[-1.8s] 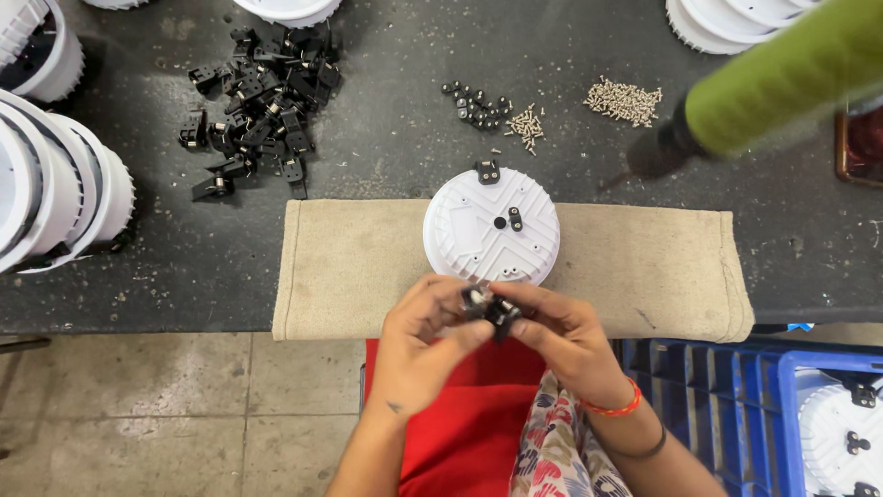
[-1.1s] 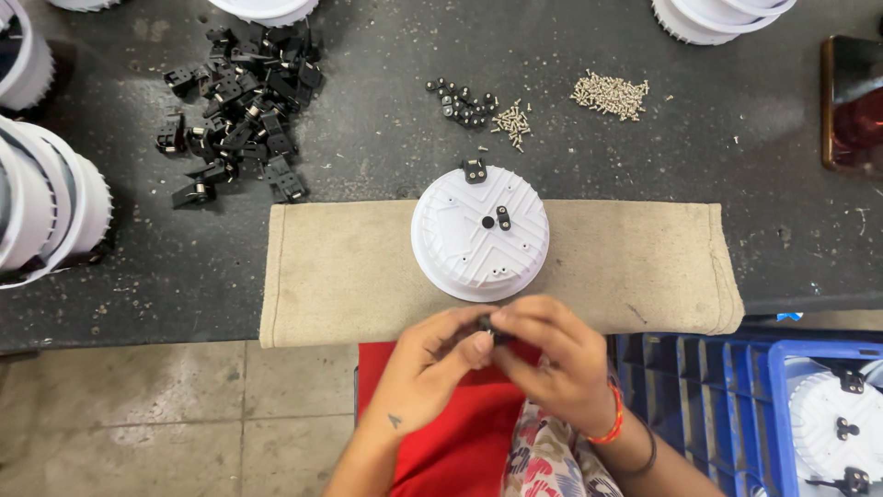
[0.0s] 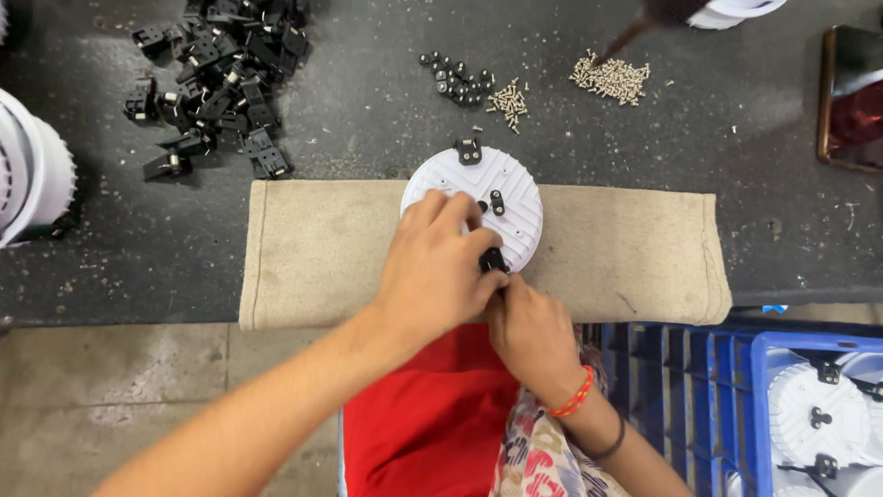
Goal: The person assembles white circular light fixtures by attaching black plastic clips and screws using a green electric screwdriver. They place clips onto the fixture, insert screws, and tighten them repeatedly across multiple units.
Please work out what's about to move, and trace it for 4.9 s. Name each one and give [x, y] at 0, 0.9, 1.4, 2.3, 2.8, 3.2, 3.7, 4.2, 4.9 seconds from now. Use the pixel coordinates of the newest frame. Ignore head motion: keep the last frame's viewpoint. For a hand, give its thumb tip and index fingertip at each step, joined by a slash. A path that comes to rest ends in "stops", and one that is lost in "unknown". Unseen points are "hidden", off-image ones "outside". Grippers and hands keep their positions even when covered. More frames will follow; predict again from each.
black plastic spring clip: [493, 261] [497, 280] [495, 276] stops
small silver screw: hidden hidden [614, 102] [504, 260] stops
small silver screw: hidden hidden hidden hidden hidden hidden [651, 103] [629, 111] [505, 264]
left hand: [499, 280]/[491, 237] [504, 297]/[481, 215] [500, 294]/[481, 214] [511, 294]/[489, 213] [511, 288]/[490, 211] [507, 290]/[487, 209] stops
right hand: [493, 298]/[504, 293] [490, 358]/[525, 356] [619, 101]/[614, 96] [534, 272]/[531, 255] [544, 282]/[518, 256] [581, 247]/[562, 229] [649, 97]/[650, 90] [624, 100]/[629, 88] [536, 269]/[527, 254]

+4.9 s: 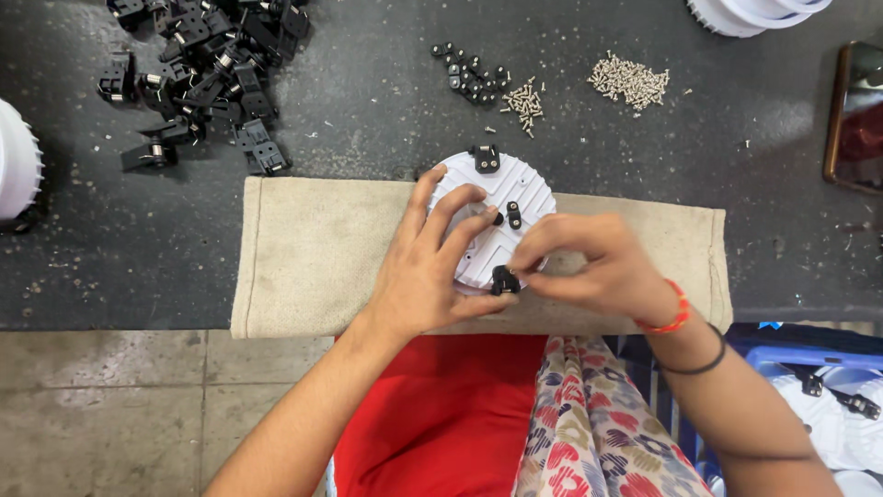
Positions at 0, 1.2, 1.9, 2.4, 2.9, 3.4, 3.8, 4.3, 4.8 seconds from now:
black plastic spring clip: [505, 280] [515, 273] [523, 270] [524, 273] [526, 270] [528, 274] [525, 271] [510, 258] [485, 228]
white round light fixture: [490, 221] [497, 215] [499, 213] [500, 215] [500, 213] [503, 214] [499, 215] [487, 206] [491, 180]
green electric screwdriver: hidden hidden [769, 235] [759, 261] [767, 237] [752, 259] [745, 211] [842, 187] [824, 210]
small silver screw: [513, 271] [513, 271] [523, 264] [529, 266] [531, 261] [529, 262] [526, 264] [520, 235] [498, 201]
small silver screw: [508, 269] [508, 267] [508, 267] [508, 267] [508, 267] [522, 268] [521, 263] [507, 244] [487, 209]
left hand: [505, 297]/[490, 214] [519, 288]/[498, 210] [528, 285]/[505, 204] [529, 288]/[508, 206] [530, 285]/[508, 203] [533, 287]/[509, 204] [531, 285]/[503, 204] [512, 272]/[467, 256] [489, 244]/[466, 240]

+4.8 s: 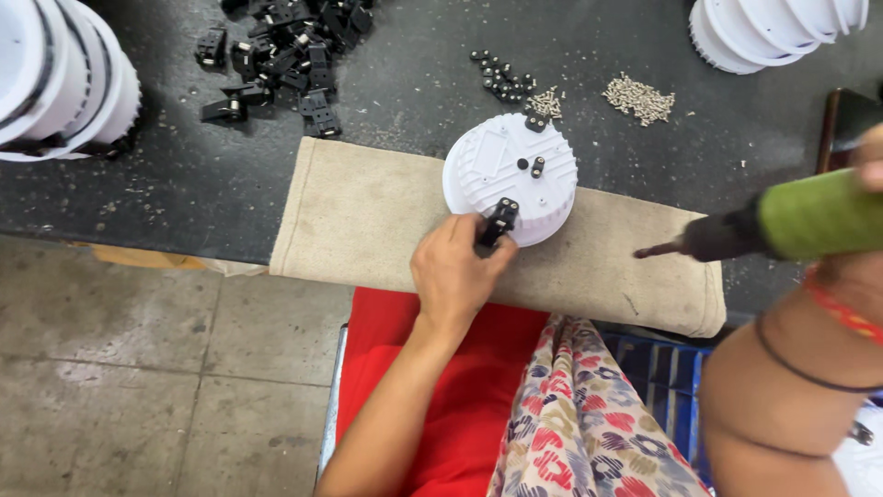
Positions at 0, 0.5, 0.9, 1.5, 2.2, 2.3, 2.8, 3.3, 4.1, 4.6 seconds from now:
black plastic spring clip: [501, 220] [525, 247] [542, 256] [547, 261] [551, 257] [551, 257] [551, 257] [550, 255] [550, 263] [525, 244]
white round light fixture: [510, 177] [522, 199] [529, 209] [535, 211] [536, 209] [537, 208] [537, 209] [536, 207] [538, 212] [519, 205]
green electric screwdriver: [807, 218] [735, 172] [744, 196] [739, 227] [746, 233] [740, 231] [727, 214] [740, 206] [736, 234] [783, 186]
small silver screw: [513, 206] [534, 240] [551, 252] [553, 251] [557, 248] [556, 248] [553, 247] [555, 247] [552, 250] [535, 236]
small silver screw: [505, 203] [524, 233] [540, 247] [538, 246] [549, 248] [550, 248] [548, 248] [550, 248] [551, 256] [525, 233]
left hand: [504, 234]/[483, 229] [529, 265]/[505, 273] [545, 265]/[540, 309] [548, 271]/[548, 317] [551, 267]/[550, 313] [551, 267]/[550, 314] [551, 267]/[549, 315] [551, 266]/[548, 314] [552, 272]/[552, 318] [525, 255]/[515, 281]
right hand: outside outside/[759, 134] outside/[802, 140] outside/[764, 165] outside/[790, 229] outside/[782, 216] outside/[788, 153] outside/[813, 151] outside/[745, 197] outside/[814, 139]

